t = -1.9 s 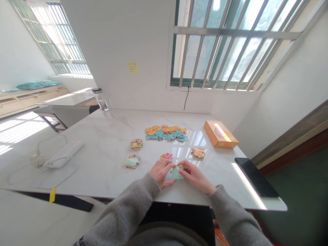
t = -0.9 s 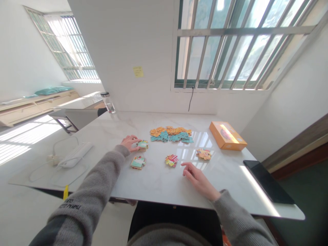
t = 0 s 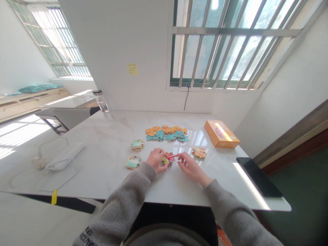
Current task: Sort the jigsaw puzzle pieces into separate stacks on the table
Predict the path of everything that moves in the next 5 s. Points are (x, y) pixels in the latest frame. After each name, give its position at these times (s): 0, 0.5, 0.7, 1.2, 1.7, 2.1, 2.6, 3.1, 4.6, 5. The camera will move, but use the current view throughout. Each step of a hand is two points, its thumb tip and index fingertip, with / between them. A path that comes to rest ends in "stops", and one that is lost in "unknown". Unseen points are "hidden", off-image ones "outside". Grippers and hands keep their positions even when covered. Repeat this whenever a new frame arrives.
red and pink puzzle piece: (170, 158) (172, 157) (172, 154) (171, 155) (168, 157) (170, 158) (198, 151) stops
left hand: (166, 163)/(166, 158) (165, 163)/(167, 162) (166, 158)/(168, 156) (169, 160)/(169, 147) (166, 160)/(169, 150) (166, 162)/(169, 154) (162, 157)/(164, 155) (165, 163)/(165, 158) (166, 158)/(167, 155) (165, 153)/(163, 151)
right hand: (178, 163)/(175, 158) (172, 160)/(170, 151) (174, 156)/(173, 150) (173, 156)/(176, 158) (174, 157)/(175, 148) (176, 162)/(174, 156) (203, 154)/(202, 150) (203, 154)/(201, 150) (173, 160)/(173, 149) (173, 162)/(170, 155)

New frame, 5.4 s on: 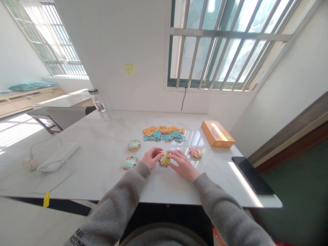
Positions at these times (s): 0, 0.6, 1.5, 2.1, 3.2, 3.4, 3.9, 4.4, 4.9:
yellow-green puzzle piece: (165, 159) (195, 152) stops
mint green puzzle piece with red tip: (165, 161) (165, 160) (165, 157) (158, 152) (135, 144) stops
left hand: (163, 155)/(162, 152) (163, 164)/(163, 158) (161, 163)/(162, 159) (151, 158)/(152, 154) (132, 146)/(133, 141) (147, 151)/(150, 148) (160, 165)/(166, 159) (160, 165)/(164, 160) (163, 168)/(167, 163)
right hand: (170, 163)/(166, 157) (197, 154)/(197, 151) (170, 162)/(167, 156) (176, 157)/(174, 149) (175, 161)/(170, 155) (174, 161)/(169, 158) (174, 161)/(169, 159) (174, 161)/(170, 159) (174, 159)/(170, 153)

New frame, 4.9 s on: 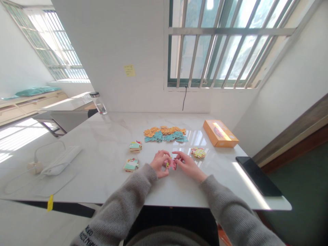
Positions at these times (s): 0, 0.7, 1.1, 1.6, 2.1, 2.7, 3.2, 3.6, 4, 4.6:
pink and yellow puzzle piece: (171, 164) (172, 160) (165, 155) (136, 144) stops
brown and pink puzzle piece: hidden hidden (166, 162) (166, 162) (166, 162) (168, 163) (173, 164) (174, 159) (173, 161) (144, 163)
left hand: (164, 169)/(169, 165) (166, 167)/(169, 161) (159, 160)/(161, 157) (130, 148)/(131, 144) (134, 148)/(136, 144) (163, 168)/(168, 163) (168, 171)/(170, 168) (167, 163)/(170, 160) (168, 166)/(171, 161) (137, 169)/(138, 169)

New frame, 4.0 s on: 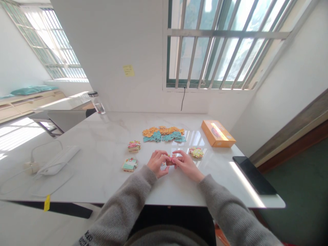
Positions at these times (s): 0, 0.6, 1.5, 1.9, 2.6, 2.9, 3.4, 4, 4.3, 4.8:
brown and pink puzzle piece: (171, 161) (143, 162) (131, 165) stops
red and purple striped puzzle piece: hidden (164, 160) (164, 160) (164, 160) (168, 157) (171, 158) (172, 166) (147, 146) (134, 143) (135, 144)
left hand: (166, 166)/(169, 161) (136, 169)/(136, 168) (129, 167)/(129, 167) (163, 166)/(164, 160) (165, 164)/(165, 160) (166, 166)/(167, 159) (166, 171)/(170, 167) (143, 154)/(143, 152) (129, 147)/(129, 145) (132, 148)/(134, 144)

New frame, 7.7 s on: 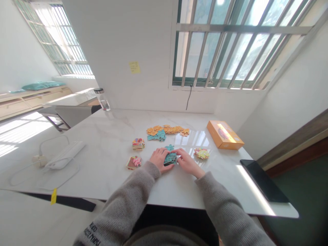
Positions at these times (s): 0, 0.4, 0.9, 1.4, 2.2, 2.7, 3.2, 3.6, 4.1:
bunch of teal-backed puzzle pieces: (171, 159) (171, 156) (169, 154) (170, 156) (170, 155) (165, 150) (166, 150) stops
single teal-backed puzzle piece: (170, 147) (170, 147) hidden hidden hidden (178, 155) (177, 155) (174, 154) hidden
left hand: (172, 165)/(171, 154) (167, 160)/(171, 155) (169, 158)/(168, 150) (166, 160)/(165, 151) (169, 163)/(169, 150) (166, 155)/(163, 146) (165, 155)/(165, 146) stops
right hand: (179, 159)/(170, 154) (175, 157)/(172, 153) (173, 154)/(169, 148) (175, 156)/(174, 152) (174, 159)/(172, 151) (177, 158)/(175, 148) (176, 156)/(174, 156) (176, 151)/(174, 154) (174, 156)/(173, 152)

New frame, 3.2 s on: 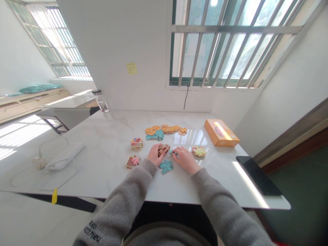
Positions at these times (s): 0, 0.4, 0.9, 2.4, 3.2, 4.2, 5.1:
small bunch of teal-backed puzzle pieces: (158, 135) (158, 135) (158, 135) (158, 135) (158, 135) (171, 151) (168, 157)
left hand: (163, 154)/(163, 145) (163, 153)/(164, 145) (164, 154)/(164, 146) (166, 155)/(167, 147) (159, 155)/(158, 148) (157, 153)/(156, 146) (168, 161)/(167, 146)
right hand: (174, 154)/(172, 155) (174, 150)/(171, 152) (172, 155)/(171, 151) (177, 149)/(176, 147) (165, 138)/(163, 134) (174, 157)/(171, 150) (173, 156)/(169, 153)

